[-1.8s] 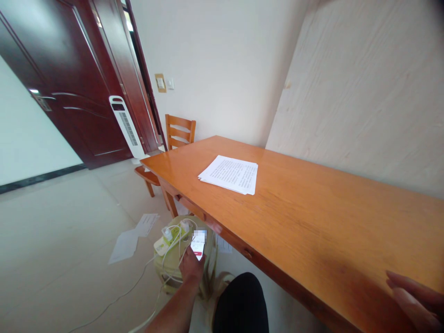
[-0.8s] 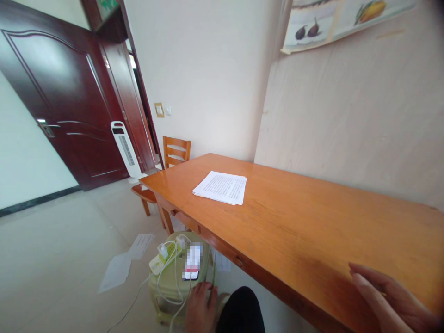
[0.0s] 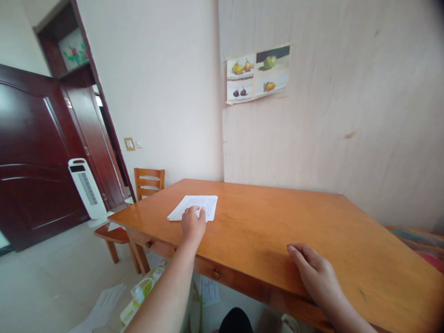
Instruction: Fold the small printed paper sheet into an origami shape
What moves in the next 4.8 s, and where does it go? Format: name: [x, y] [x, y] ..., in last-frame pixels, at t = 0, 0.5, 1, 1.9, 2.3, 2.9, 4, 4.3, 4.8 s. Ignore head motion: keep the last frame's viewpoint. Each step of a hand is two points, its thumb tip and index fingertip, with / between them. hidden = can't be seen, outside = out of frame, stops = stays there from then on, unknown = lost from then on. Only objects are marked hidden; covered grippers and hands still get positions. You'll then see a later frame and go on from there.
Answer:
printed white paper sheet: [195, 205] [195, 206] [196, 207] [196, 207] [196, 208] [195, 208] [195, 209] [196, 209] [249, 214]
left hand: [202, 209]/[200, 211] [204, 214]/[194, 216] [203, 215]/[196, 217] [202, 212]/[200, 212] [211, 223]/[204, 214] [209, 222]/[203, 216] [206, 222]/[203, 216] [201, 215]/[202, 216] [259, 223]/[258, 227]

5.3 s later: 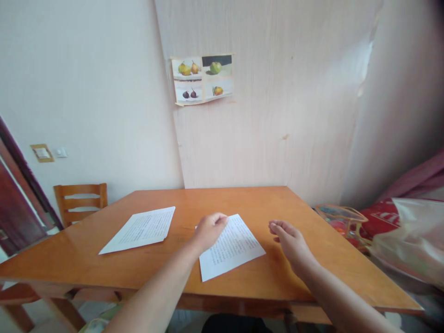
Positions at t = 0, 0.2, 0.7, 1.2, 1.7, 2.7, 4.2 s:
printed white paper sheet: [230, 246] [223, 249] [232, 244] [232, 243] [230, 241] [232, 242] [229, 233]
left hand: [228, 219]/[229, 226] [215, 215]/[214, 221] [235, 238]/[235, 229] [223, 232]/[226, 229] [218, 232]/[222, 233] [218, 233]/[221, 234] [224, 247]/[226, 229]
right hand: [272, 225]/[268, 227] [262, 221]/[260, 227] [248, 224]/[247, 228] [249, 235]/[244, 235] [247, 262]/[238, 241] [254, 265]/[243, 231] [247, 244]/[244, 230]

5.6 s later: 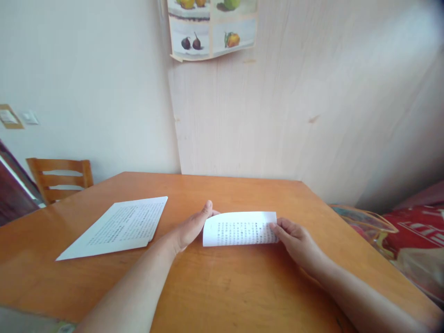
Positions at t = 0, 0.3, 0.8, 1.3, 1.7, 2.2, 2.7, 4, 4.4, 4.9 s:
printed white paper sheet: [240, 229] [243, 230] [245, 238] [245, 237] [246, 235] [247, 237] [240, 238] [240, 245] stops
left hand: [210, 203]/[227, 221] [206, 201]/[219, 210] [223, 209]/[217, 197] [312, 300]/[293, 284] [306, 295]/[291, 285] [258, 243]/[256, 238] [246, 261]/[253, 246] [245, 266]/[252, 254] [244, 265]/[249, 252] [244, 262]/[249, 246]
right hand: [271, 223]/[271, 237] [271, 224]/[273, 236] [270, 230]/[275, 241] [272, 232]/[278, 242] [272, 233]/[279, 243] [270, 231]/[276, 242] [274, 232]/[274, 233] [263, 269]/[266, 268] [264, 266]/[266, 264] [264, 263]/[264, 259]

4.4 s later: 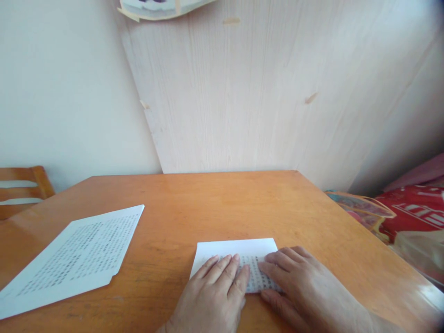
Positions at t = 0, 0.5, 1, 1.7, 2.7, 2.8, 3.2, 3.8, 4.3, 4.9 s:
left hand: [242, 293]/[247, 272] [241, 290]/[246, 265] [232, 287]/[244, 266] [232, 287]/[244, 265] [235, 290]/[244, 266] [235, 290]/[244, 266] [245, 294]/[245, 265] [246, 299]/[245, 267] stops
right hand: [267, 290]/[269, 286] [267, 288]/[266, 280] [266, 285]/[266, 277] [264, 284]/[267, 277] [268, 286]/[271, 280] [268, 285]/[271, 280] [269, 284]/[268, 278] [270, 285]/[265, 273] [268, 283]/[267, 272] [269, 285]/[265, 266]

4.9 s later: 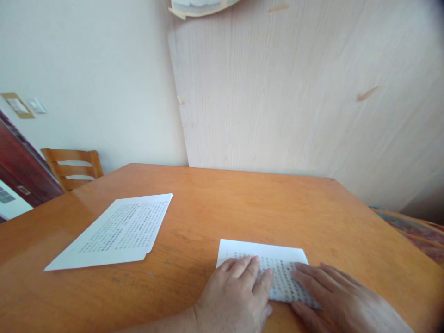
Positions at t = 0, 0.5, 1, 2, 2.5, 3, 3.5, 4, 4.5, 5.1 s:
left hand: [273, 310]/[270, 273] [273, 311]/[270, 274] [270, 304]/[271, 275] outside/[276, 282] outside/[278, 286] outside/[279, 288] outside/[281, 290] outside/[278, 288] unknown
right hand: [302, 300]/[295, 277] [299, 300]/[294, 278] [304, 301]/[295, 283] outside/[294, 280] outside/[297, 276] outside/[301, 277] outside/[300, 275] outside/[301, 274] outside/[285, 288] outside/[321, 306]

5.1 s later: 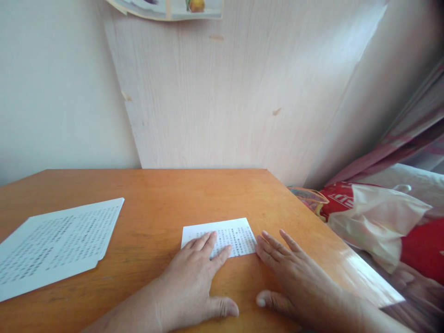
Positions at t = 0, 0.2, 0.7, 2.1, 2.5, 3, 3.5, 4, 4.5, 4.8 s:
left hand: [240, 317]/[229, 248] [239, 317]/[230, 249] [238, 320]/[231, 245] [234, 250]/[219, 241] [231, 254]/[218, 240] [210, 259]/[205, 241] [192, 265]/[188, 237] [177, 261]/[178, 234] [198, 265]/[200, 266] [197, 245]/[196, 251]
right hand: [263, 302]/[255, 250] [256, 264]/[248, 243] [234, 238]/[225, 227] [234, 241]/[226, 226] [233, 240]/[225, 226] [233, 239]/[226, 227] [231, 239]/[226, 226] [233, 240]/[226, 227] [238, 229]/[231, 221] [245, 228]/[240, 225]

